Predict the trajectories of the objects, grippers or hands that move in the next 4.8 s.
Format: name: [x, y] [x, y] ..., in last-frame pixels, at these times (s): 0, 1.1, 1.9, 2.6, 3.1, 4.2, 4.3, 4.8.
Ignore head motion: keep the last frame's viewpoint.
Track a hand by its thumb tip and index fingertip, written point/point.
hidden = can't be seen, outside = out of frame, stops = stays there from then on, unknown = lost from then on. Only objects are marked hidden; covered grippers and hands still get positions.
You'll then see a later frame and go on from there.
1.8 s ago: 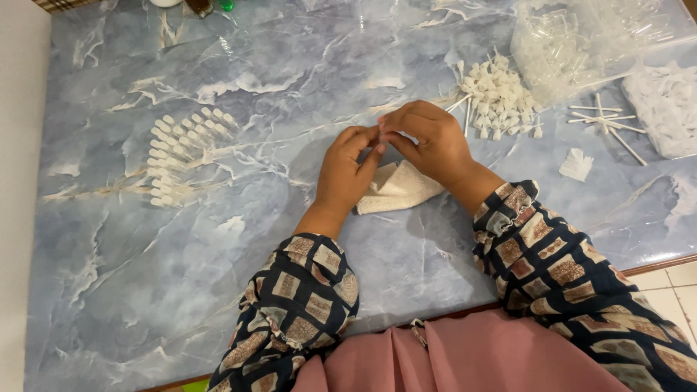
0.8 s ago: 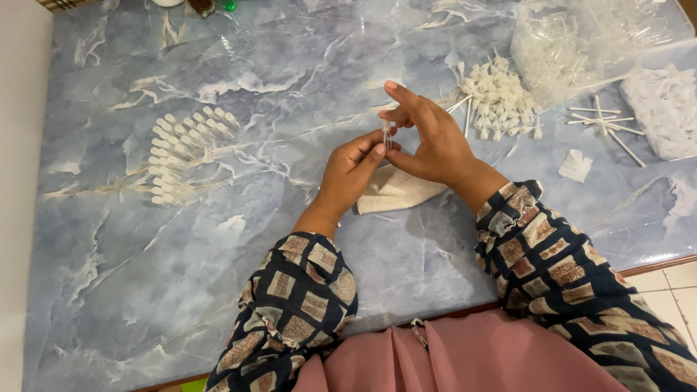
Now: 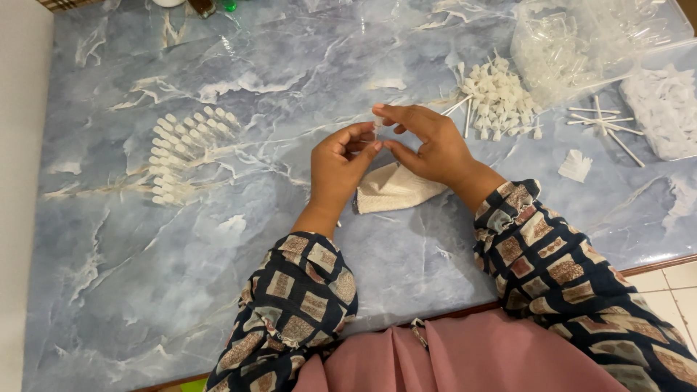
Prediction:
left hand: [380, 144]/[372, 124] [377, 141]/[369, 124] [381, 140]/[383, 124] [379, 137]/[378, 122] [376, 138]/[372, 123] [371, 133]/[363, 122] [372, 134]/[363, 123] [372, 140]/[363, 124]
right hand: [385, 141]/[376, 107] [394, 122]/[392, 105] [383, 142]/[380, 107] [384, 142]/[380, 109] [384, 141]/[384, 108] [387, 127]/[391, 109] [387, 127]/[391, 109] [375, 133]/[377, 118]

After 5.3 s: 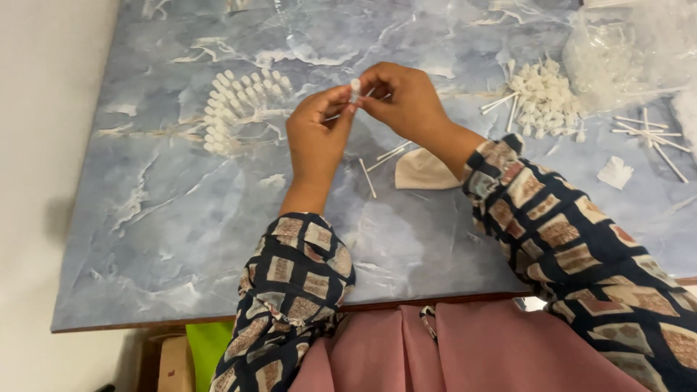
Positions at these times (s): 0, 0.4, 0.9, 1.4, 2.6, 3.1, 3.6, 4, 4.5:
small clear vial with white cap: [354, 93] [292, 103] [285, 103] [281, 101] [286, 92] stops
left hand: [351, 106]/[350, 89] [287, 119]/[285, 99] [283, 122]/[280, 103] [282, 121]/[278, 101] [284, 121]/[283, 111] [403, 111]/[408, 89] [423, 135]/[427, 114] stops
right hand: [359, 100]/[361, 91] [299, 107]/[297, 97] [291, 108]/[291, 100] [288, 109]/[291, 98] [294, 111]/[298, 95] [407, 125]/[405, 107] [419, 140]/[417, 126] stops

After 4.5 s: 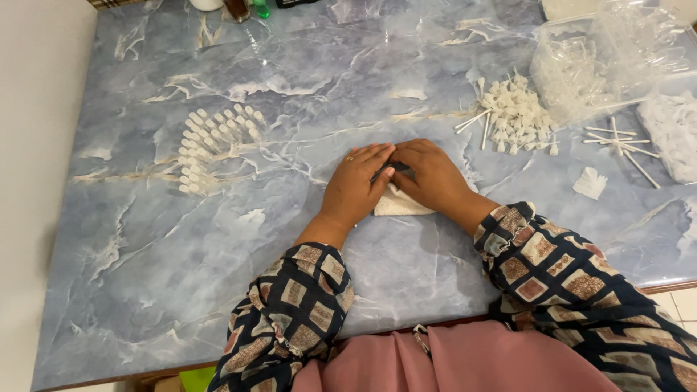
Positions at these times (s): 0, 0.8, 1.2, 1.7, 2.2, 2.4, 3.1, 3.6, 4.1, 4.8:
small clear vial: hidden hidden hidden hidden hidden hidden hidden [599, 31] [453, 86] [395, 113]
left hand: [392, 169]/[395, 147] [392, 169]/[396, 145] [410, 153]/[420, 125] [550, 40]/[570, 20] [609, 48]/[621, 44] [596, 42]/[625, 38] [610, 39]/[621, 57] [578, 52]/[602, 22] [457, 98]/[458, 76] [391, 123]/[386, 101]
right hand: [391, 174]/[388, 159] [390, 173]/[387, 158] [418, 136]/[419, 134] [605, 40]/[604, 24] [676, 29]/[674, 22] [661, 40]/[652, 28] [647, 47]/[644, 30] [606, 31]/[616, 11] [460, 71]/[461, 75] [400, 114]/[391, 100]

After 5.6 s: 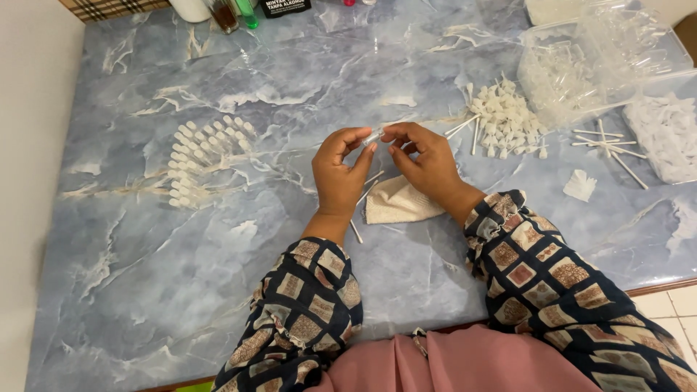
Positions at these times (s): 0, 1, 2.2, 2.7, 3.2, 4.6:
small clear vial: [374, 137] [384, 142] [375, 135] [375, 135] [379, 138] [389, 139]
left hand: [376, 143]/[368, 129] [374, 140]/[381, 131] [377, 143]/[366, 129] [374, 143]/[364, 130] [378, 146]/[368, 128] [385, 148]/[386, 133]

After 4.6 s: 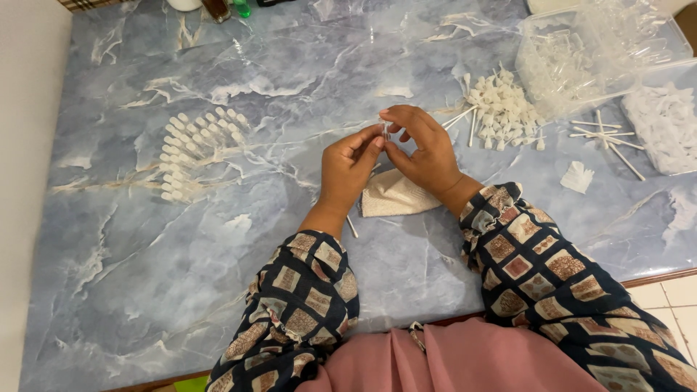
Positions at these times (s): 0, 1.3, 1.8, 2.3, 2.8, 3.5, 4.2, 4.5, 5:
left hand: [381, 138]/[382, 123] [378, 138]/[368, 125] [379, 139]/[369, 123] [384, 142]/[380, 126] [376, 138]/[377, 121] [377, 134]/[375, 118] [378, 136]/[370, 124] stops
right hand: [385, 138]/[382, 116] [392, 132]/[390, 119] [391, 127]/[391, 116] [387, 131]/[388, 117] [381, 136]/[379, 117] [383, 137]/[384, 112] [392, 126]/[389, 111] [388, 130]/[388, 117] [386, 133]/[384, 121]

